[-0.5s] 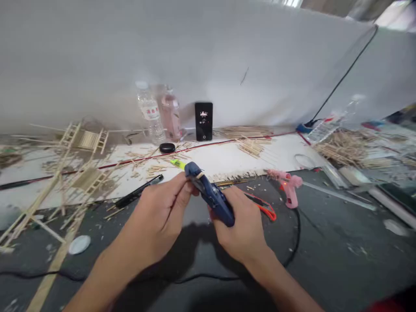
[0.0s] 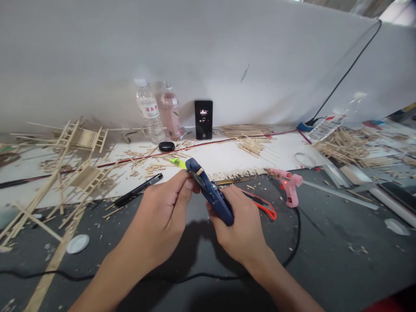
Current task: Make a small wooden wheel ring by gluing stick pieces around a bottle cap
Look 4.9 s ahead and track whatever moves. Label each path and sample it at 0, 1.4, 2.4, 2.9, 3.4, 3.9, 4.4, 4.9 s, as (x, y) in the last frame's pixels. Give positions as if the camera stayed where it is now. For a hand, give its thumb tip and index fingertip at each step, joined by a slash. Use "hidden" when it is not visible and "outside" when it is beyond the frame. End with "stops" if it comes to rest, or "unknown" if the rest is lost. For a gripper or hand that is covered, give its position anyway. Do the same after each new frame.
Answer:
dark blue pipe cutter: (211, 192) (212, 185) (210, 186) (222, 206) (218, 222) (212, 231) stops
thin wooden stick: (198, 174) (196, 174) (160, 243) (139, 299) (187, 219) (187, 229) (188, 228) (188, 224)
left hand: (192, 181)/(189, 204) (192, 184)/(193, 156) (190, 185)/(196, 172) (184, 219)/(194, 205) (187, 221)/(188, 230) (187, 233)/(183, 244) (182, 236)/(181, 253) (180, 234)/(184, 250)
right hand: (212, 210)/(213, 209) (219, 205)/(222, 208) (220, 201)/(219, 200) (235, 217)/(233, 202) (220, 236)/(217, 223) (217, 244)/(214, 230) (220, 248)/(218, 243) (218, 246)/(218, 244)

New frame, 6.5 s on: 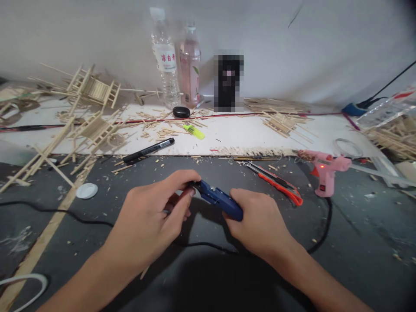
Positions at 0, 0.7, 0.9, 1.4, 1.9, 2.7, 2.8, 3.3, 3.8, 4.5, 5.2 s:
dark blue pipe cutter: (218, 198) (234, 197) (239, 192) (230, 198) (223, 211) (225, 205) (225, 205) (225, 207) (223, 205) (352, 162) (229, 204)
thin wooden stick: (145, 271) (171, 225) (178, 214) (193, 187) (192, 190) (199, 185) (199, 185) (200, 186) (202, 185) (256, 162) (210, 185)
left hand: (189, 193)/(199, 185) (200, 199)/(212, 188) (200, 194)/(207, 177) (195, 189)/(186, 196) (189, 199)/(173, 211) (185, 194)/(195, 208) (185, 193)/(193, 211) (182, 195)/(177, 229) (186, 196)/(194, 205) (254, 174)/(259, 178) (199, 193)/(199, 219)
right hand: (231, 212)/(236, 216) (251, 206)/(247, 188) (251, 203)/(249, 183) (225, 214)/(225, 206) (224, 224)/(224, 220) (230, 217)/(225, 208) (229, 217)/(224, 205) (229, 219)/(225, 210) (237, 220)/(240, 222) (293, 174)/(296, 193) (228, 219)/(225, 208)

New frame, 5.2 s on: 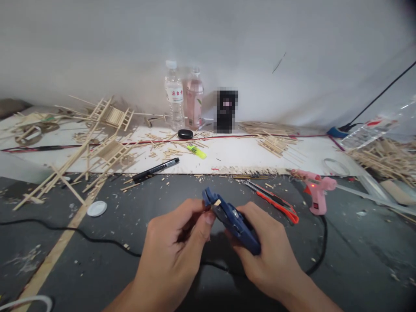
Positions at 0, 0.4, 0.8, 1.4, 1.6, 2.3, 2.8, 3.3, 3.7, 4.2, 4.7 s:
dark blue pipe cutter: (233, 221) (230, 222) (231, 220) (229, 215) (227, 213) (223, 208) (234, 212) (245, 197) (232, 212) (230, 217) (230, 218)
thin wooden stick: (216, 204) (213, 204) (214, 202) (200, 225) (195, 233) (178, 263) (174, 277) (209, 200) (208, 197) (209, 197) hidden
left hand: (208, 211)/(208, 235) (204, 211)/(205, 238) (206, 209)/(209, 234) (200, 213)/(217, 203) (202, 210)/(215, 201) (203, 202)/(210, 192) (205, 212)/(216, 208) (210, 201)/(207, 191) (203, 201)/(185, 211) (199, 206)/(197, 193) (195, 211)/(212, 199)
right hand: (232, 236)/(229, 225) (233, 234)/(228, 225) (243, 236)/(241, 236) (241, 232)/(242, 232) (238, 228)/(246, 232) (232, 219)/(238, 228) (246, 223)/(246, 211) (248, 209)/(249, 193) (230, 229)/(228, 219) (236, 231)/(239, 229) (233, 228)/(235, 223)

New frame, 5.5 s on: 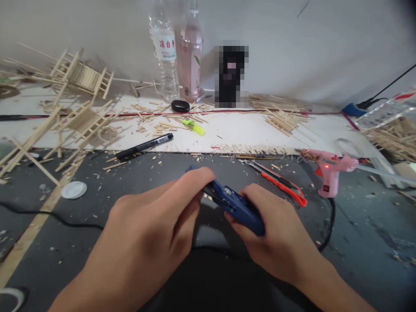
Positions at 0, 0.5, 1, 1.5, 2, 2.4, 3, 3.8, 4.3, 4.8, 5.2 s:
dark blue pipe cutter: (234, 205) (231, 204) (227, 198) (219, 192) (233, 189) (235, 192) (235, 198) (227, 199) (226, 200) (230, 201) (227, 199)
thin wooden stick: hidden hidden hidden (158, 262) (181, 219) (203, 178) (209, 178) (211, 173) (211, 174) hidden hidden
left hand: (192, 196)/(213, 188) (189, 192)/(209, 185) (195, 192)/(207, 185) (196, 185)/(204, 179) (204, 188)/(212, 177) (201, 183)/(189, 182) (199, 186)/(190, 186) (206, 183)/(206, 213) (209, 183)/(207, 217) (195, 194)/(212, 166) (197, 195)/(213, 177)
right hand: (234, 214)/(240, 216) (235, 214)/(239, 216) (237, 212)/(244, 216) (232, 205)/(236, 212) (243, 200)/(243, 183) (233, 209)/(231, 196) (238, 214)/(241, 213) (225, 214)/(226, 209) (237, 221)/(241, 219) (244, 216)/(242, 213) (243, 215)/(245, 214)

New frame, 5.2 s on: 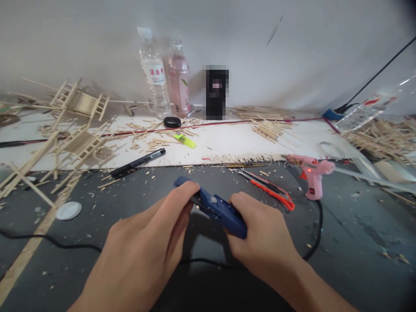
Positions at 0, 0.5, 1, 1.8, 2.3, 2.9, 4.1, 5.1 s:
dark blue pipe cutter: (218, 210) (214, 205) (218, 208) (236, 191) (230, 197) (231, 196) (222, 207) (219, 213)
thin wooden stick: hidden hidden (173, 268) (153, 223) (150, 207) (144, 200) (189, 192) (193, 188)
left hand: (185, 209)/(199, 191) (183, 209)/(198, 193) (188, 205)/(198, 194) (172, 183)/(172, 167) (169, 175)/(166, 167) (162, 165)/(162, 162) (186, 196)/(191, 197) (185, 194)/(188, 206)
right hand: (234, 225)/(235, 223) (226, 221)/(233, 223) (232, 220)/(230, 209) (241, 201)/(241, 187) (238, 206)/(237, 192) (235, 206)/(234, 193) (220, 222)/(216, 211) (223, 226)/(223, 226)

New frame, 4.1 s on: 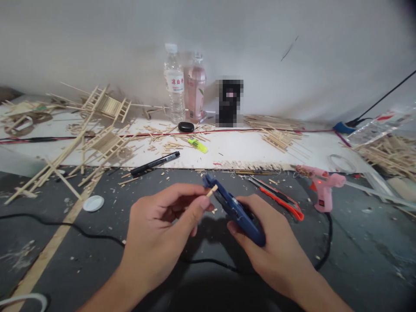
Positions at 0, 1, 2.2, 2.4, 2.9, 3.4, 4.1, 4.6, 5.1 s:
thin wooden stick: (211, 192) (213, 189) hidden hidden hidden hidden (211, 194) (193, 215) (212, 190)
left hand: (209, 196)/(213, 198) (206, 195)/(208, 205) (201, 203)/(217, 195) (203, 203)/(217, 195) (204, 199)/(212, 193) (210, 208)/(218, 196) (210, 198)/(187, 205) (207, 200)/(202, 201) (208, 201)/(202, 207)
right hand: (234, 224)/(230, 214) (236, 228)/(235, 228) (242, 231)/(243, 229) (242, 228)/(245, 230) (239, 221)/(242, 228) (249, 219)/(246, 205) (237, 221)/(234, 211) (237, 225)/(241, 224) (230, 225)/(234, 225)

